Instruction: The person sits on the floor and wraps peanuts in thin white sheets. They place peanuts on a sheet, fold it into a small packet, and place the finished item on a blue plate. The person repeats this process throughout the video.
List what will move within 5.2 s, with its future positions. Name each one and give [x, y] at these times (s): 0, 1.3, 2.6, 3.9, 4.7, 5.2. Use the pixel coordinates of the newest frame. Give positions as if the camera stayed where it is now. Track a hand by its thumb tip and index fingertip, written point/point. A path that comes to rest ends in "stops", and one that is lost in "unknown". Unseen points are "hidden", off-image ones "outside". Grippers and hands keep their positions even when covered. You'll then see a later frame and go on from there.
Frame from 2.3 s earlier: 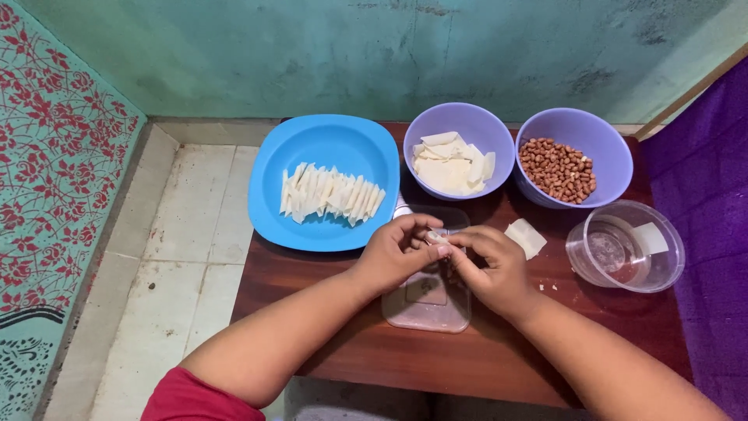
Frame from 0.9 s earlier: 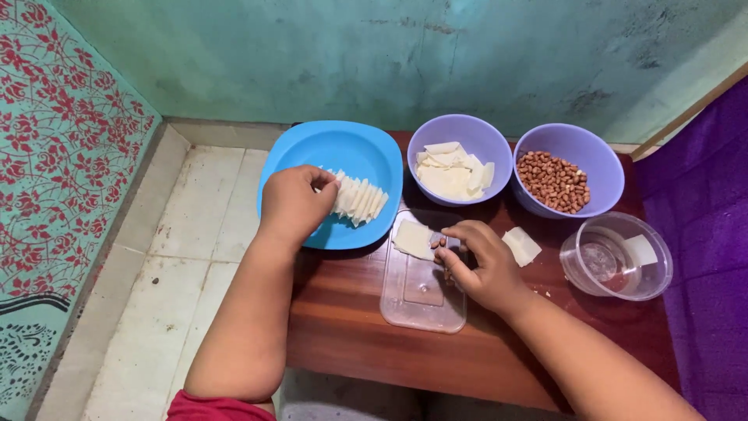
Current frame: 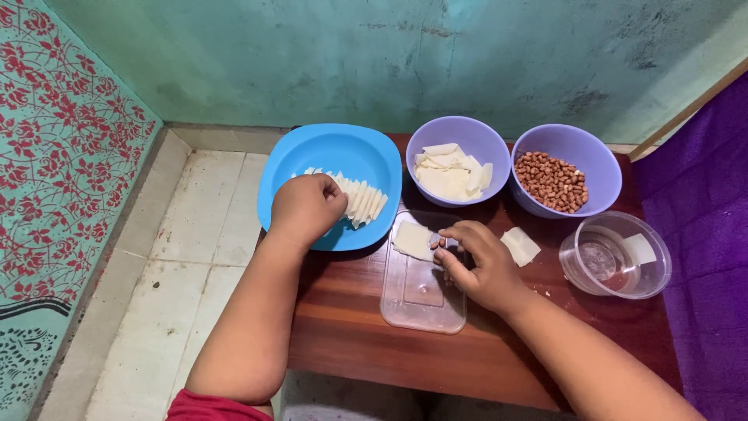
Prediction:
thin white wrapper sheet: [414, 240] [426, 242] [429, 244] [445, 236] stops
left hand: [335, 198]/[336, 202] [417, 253]/[414, 248] [418, 241]/[416, 229] [435, 243]/[438, 240] [439, 249]/[438, 245] [440, 251]/[437, 244]
right hand: [439, 252]/[440, 233] [442, 251]/[441, 243] [442, 253]/[441, 245] [457, 241]/[455, 241] [443, 255]/[443, 241] [445, 258]/[444, 246]

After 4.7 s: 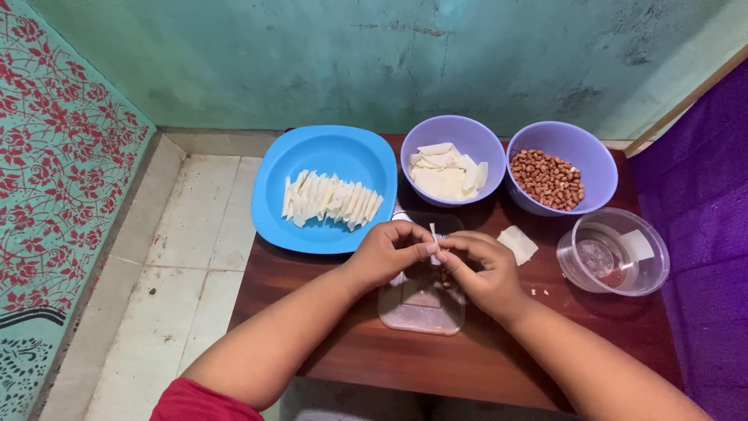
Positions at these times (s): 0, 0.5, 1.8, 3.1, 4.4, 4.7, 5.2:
thin white wrapper sheet: [434, 236] [433, 239] [446, 237] [435, 243] [396, 212] [420, 236] [431, 256]
left hand: [433, 250]/[432, 246] [434, 252]/[431, 245] [434, 255]/[436, 240] [423, 246]/[431, 227] [388, 213]/[391, 192] [408, 235]/[421, 213] [422, 243]/[434, 222]
right hand: [437, 256]/[437, 242] [440, 259]/[438, 247] [439, 259]/[440, 254] [449, 254]/[450, 256] [437, 249]/[436, 246] [447, 245]/[445, 215] [446, 252]/[445, 248]

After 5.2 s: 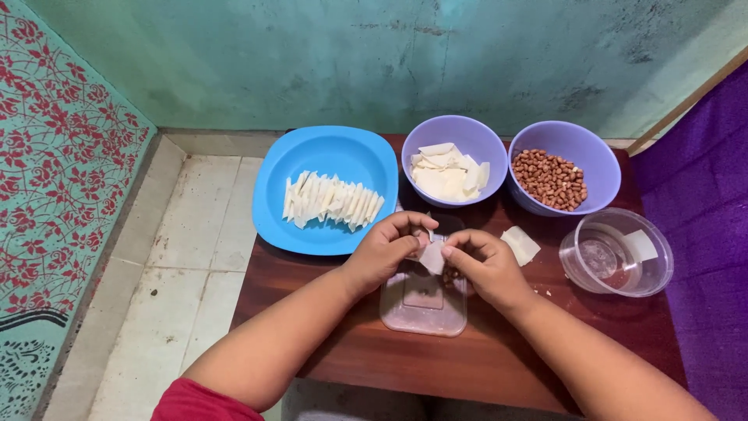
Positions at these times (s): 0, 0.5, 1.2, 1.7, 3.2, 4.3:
thin white wrapper sheet: [431, 256] [435, 252] [419, 229] [420, 233] [433, 239] [435, 243]
left hand: [421, 244]/[434, 223] [428, 249]/[431, 237] [415, 221]/[417, 235] [422, 238]/[415, 243] [428, 260]/[435, 244] [433, 256]/[435, 254]
right hand: [446, 252]/[445, 249] [450, 253]/[449, 249] [435, 275]/[438, 269] [438, 262]/[439, 254] stops

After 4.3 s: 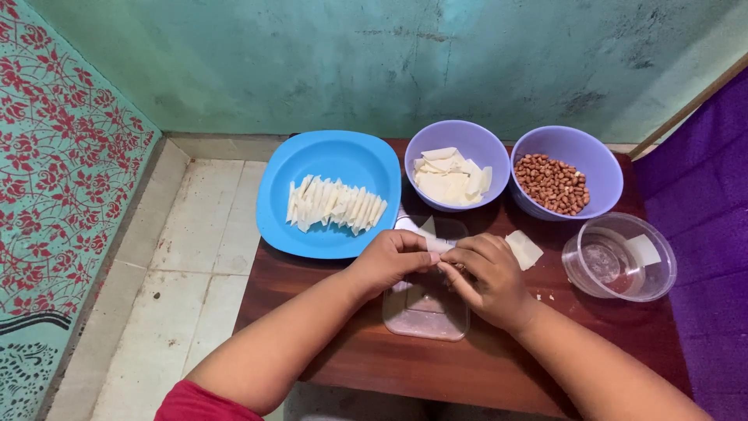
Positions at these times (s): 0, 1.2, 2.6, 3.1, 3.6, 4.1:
right hand: [444, 264]/[444, 255] [442, 263]/[441, 258] [447, 261]/[451, 259] [442, 262]/[446, 249] [445, 259]/[447, 254] [451, 253]/[446, 240]

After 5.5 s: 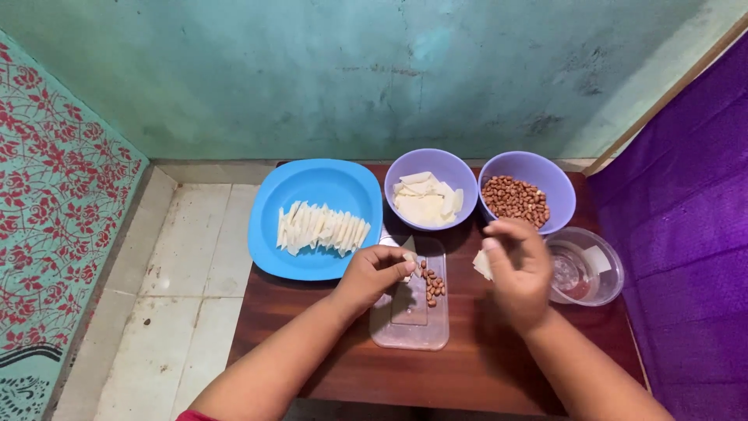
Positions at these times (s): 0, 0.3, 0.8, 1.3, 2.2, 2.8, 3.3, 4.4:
thin white wrapper sheet: [409, 260] [414, 262] [412, 262] [413, 261] [415, 262] [423, 269] [428, 284] [434, 285]
left hand: [412, 266]/[412, 256] [414, 272]/[416, 270] [414, 272]/[414, 269] [415, 271]/[416, 268] [411, 268]/[419, 260] [419, 279]/[426, 271] [427, 287]/[429, 280] [425, 292]/[431, 281]
right hand: [487, 240]/[486, 228] [561, 234]/[567, 236] [546, 263]/[563, 271] [581, 262]/[582, 250] [561, 273]/[577, 241] [444, 308]/[443, 262] [429, 302]/[433, 276] [435, 297]/[440, 281]

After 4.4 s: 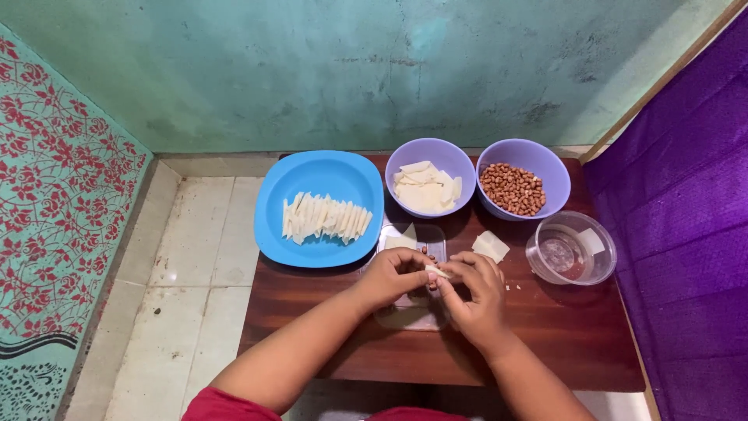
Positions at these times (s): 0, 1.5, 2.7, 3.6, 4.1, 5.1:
thin white wrapper sheet: [436, 271] [430, 271] [371, 225] [327, 220] hidden hidden
thin white wrapper sheet: [409, 233] [409, 233] [409, 233] [409, 233] [409, 233] [445, 265]
left hand: [428, 278]/[434, 267] [429, 273]/[429, 264] [375, 230]/[375, 221] [337, 216]/[336, 207] [407, 259]/[396, 240] [430, 279]/[438, 270]
right hand: [438, 283]/[442, 267] [438, 282]/[437, 267] [434, 287]/[435, 262] [437, 288]/[438, 268] [439, 285]/[437, 272] [452, 274]/[448, 269]

